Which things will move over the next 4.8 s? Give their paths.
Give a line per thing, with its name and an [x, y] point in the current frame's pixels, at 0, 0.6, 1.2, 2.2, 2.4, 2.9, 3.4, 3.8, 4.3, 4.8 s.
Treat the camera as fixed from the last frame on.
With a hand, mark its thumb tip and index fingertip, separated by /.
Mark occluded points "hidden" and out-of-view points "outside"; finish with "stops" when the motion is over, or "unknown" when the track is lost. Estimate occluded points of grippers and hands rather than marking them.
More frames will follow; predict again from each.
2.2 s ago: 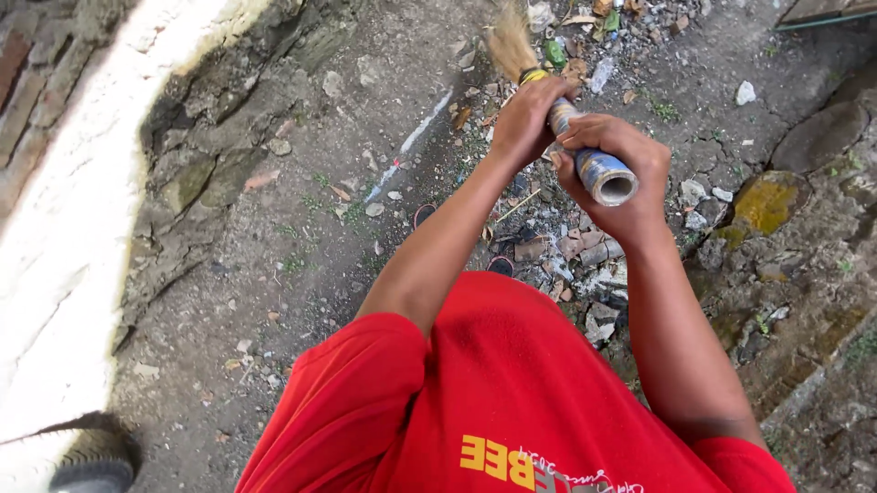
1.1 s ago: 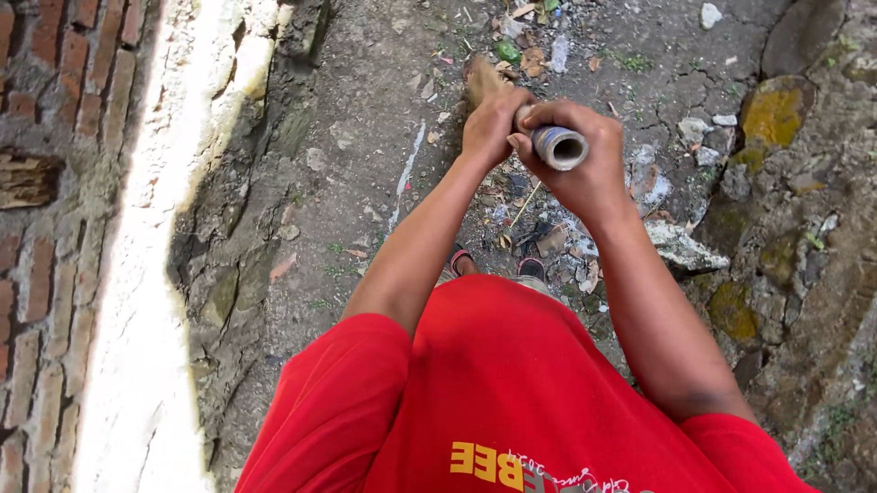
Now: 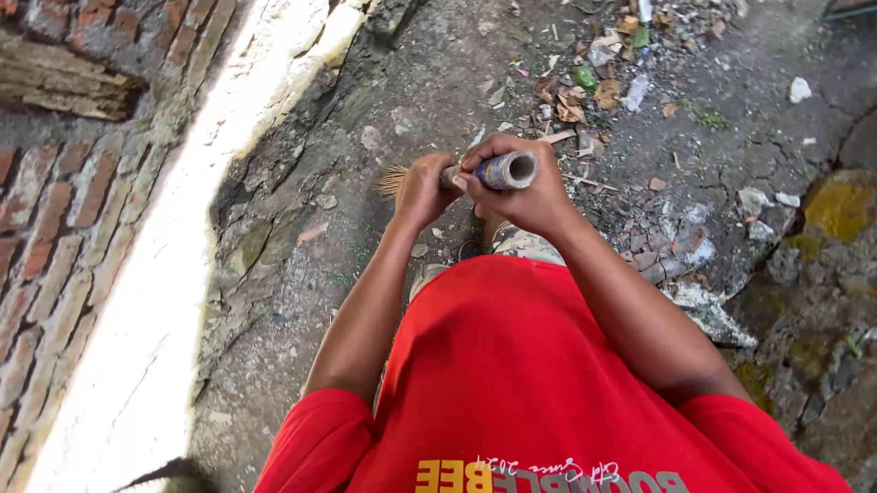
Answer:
straw broom with blue handle: [452, 178] [500, 34] [448, 23] outside outside outside outside outside outside outside
left hand: [463, 190]/[456, 165] [513, 42]/[511, 34] [471, 54]/[462, 33] outside outside outside outside outside outside outside
right hand: [468, 181]/[472, 171] [491, 20]/[505, 5] outside outside outside outside outside outside outside outside

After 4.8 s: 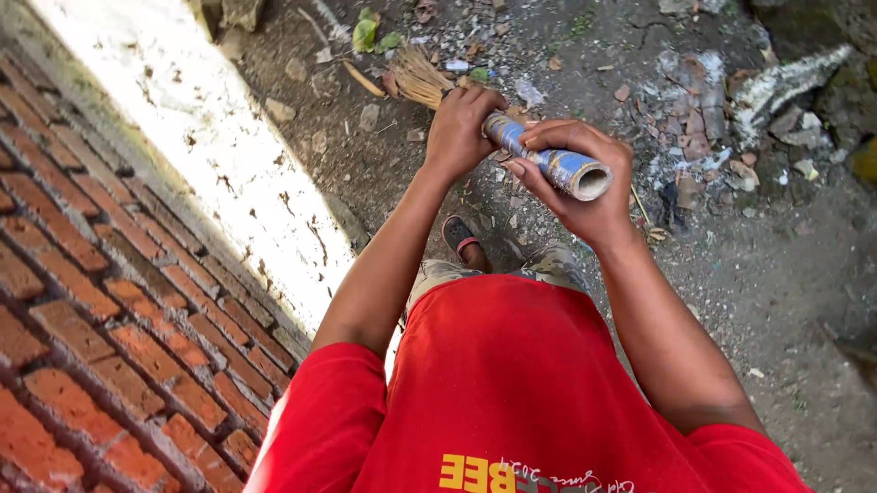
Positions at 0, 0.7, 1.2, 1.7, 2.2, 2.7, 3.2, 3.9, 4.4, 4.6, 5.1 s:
straw broom with blue handle: [502, 130] [628, 273] [666, 398] [568, 352] [548, 272] [651, 357] [645, 365] [569, 227] [675, 345] [675, 349] [627, 266]
left hand: [500, 141]/[500, 109] [616, 280]/[626, 257] [652, 382]/[671, 374] [565, 324]/[584, 313] [528, 265]/[536, 250] [619, 351]/[641, 338] [639, 344]/[636, 342] [547, 228]/[557, 215] [642, 353]/[662, 337] [647, 355]/[665, 345] [608, 272]/[619, 262]
right hand: [512, 165]/[531, 145] [667, 296]/[683, 292] [688, 420]/[702, 428] [583, 376]/[597, 369] [575, 332]/[580, 318] [669, 403]/[691, 398] [665, 377]/[685, 380] [603, 273]/[613, 265] [704, 374]/[732, 386] [695, 370]/[714, 374] [635, 281]/[651, 279]

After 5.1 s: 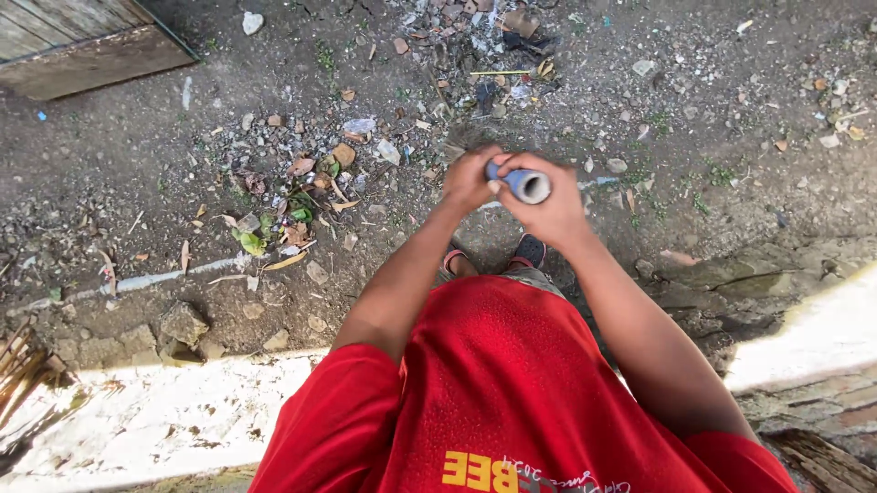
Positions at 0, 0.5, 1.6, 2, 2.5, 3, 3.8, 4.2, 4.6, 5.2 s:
straw broom with blue handle: [497, 171] [375, 190] [558, 89] [472, 88] [410, 83] [526, 39] [372, 93] [381, 56] outside [367, 34]
left hand: [508, 178]/[505, 163] [387, 192]/[377, 178] [559, 97]/[567, 81] [483, 109]/[474, 94] [425, 105]/[417, 69] [541, 63]/[537, 39] [393, 111]/[384, 97] [394, 81]/[387, 64] [507, 24]/[501, 4] [390, 53]/[392, 27]
right hand: [495, 189]/[501, 174] [394, 197]/[394, 185] [553, 92]/[563, 79] [485, 84]/[486, 72] [436, 59]/[438, 48] [533, 20]/[542, 12] [375, 92]/[374, 76] [395, 28]/[395, 17] outside [319, 15]/outside

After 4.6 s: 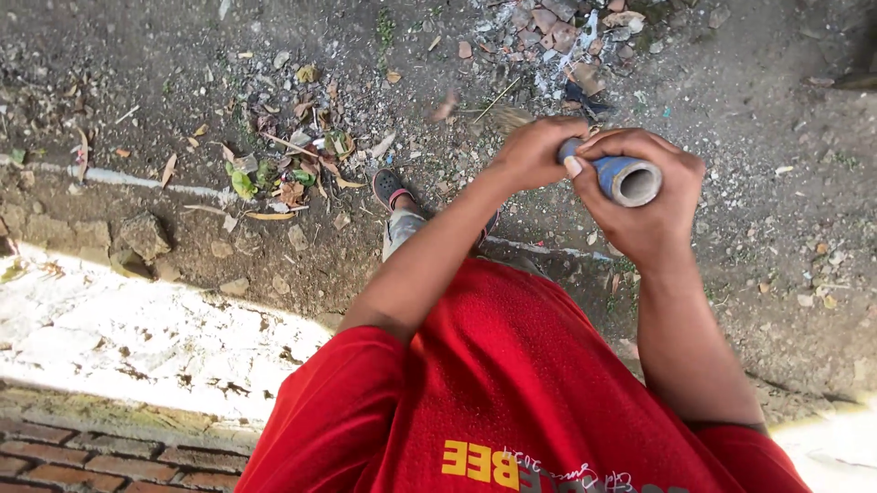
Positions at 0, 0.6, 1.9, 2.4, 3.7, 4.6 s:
straw broom with blue handle: [571, 152] [443, 124] [348, 15] [222, 15] outside outside
left hand: [580, 166]/[583, 146] [456, 129]/[468, 105] [392, 49]/[388, 27] [268, 44]/[261, 26] outside outside
right hand: [574, 164]/[586, 159] [403, 117]/[416, 104] [281, 11]/outside [187, 21]/[182, 0] outside outside

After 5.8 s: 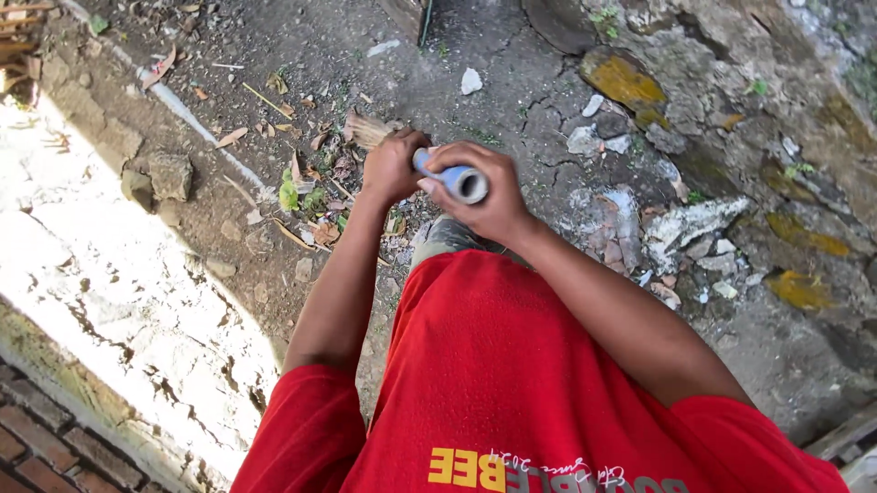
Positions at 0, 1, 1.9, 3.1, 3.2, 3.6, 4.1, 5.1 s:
straw broom with blue handle: [425, 160] [302, 41] [249, 19] outside outside outside [368, 111] outside
left hand: [430, 170]/[426, 149] [334, 51]/[333, 40] [290, 45]/[279, 27] outside outside [241, 1]/[202, 11] [396, 118]/[377, 135] outside
right hand: [427, 187]/[433, 171] [231, 14]/outside [189, 14]/outside outside outside outside [350, 31]/[328, 43] outside

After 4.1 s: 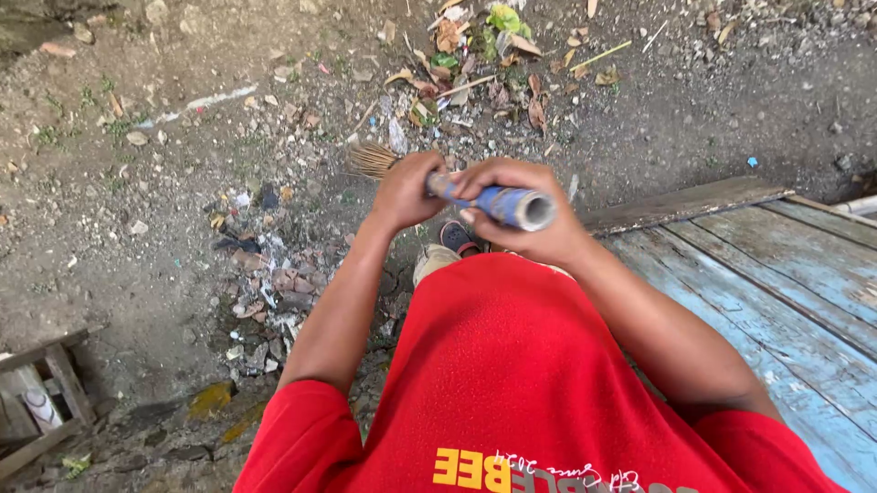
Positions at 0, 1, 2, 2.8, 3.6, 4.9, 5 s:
straw broom with blue handle: [441, 185] [638, 169] [457, 152] [636, 85] [530, 62] [526, 19] [526, 19]
left hand: [446, 197]/[439, 173] [634, 174]/[643, 157] [465, 156]/[453, 138] [631, 116]/[637, 83] [536, 86]/[524, 62] [512, 53]/[511, 28] [511, 49]/[509, 23]
right hand: [472, 218]/[470, 198] [640, 191]/[650, 174] [471, 189]/[472, 168] [650, 117]/[664, 96] [556, 74]/[563, 54] [574, 12]/outside [566, 11]/outside

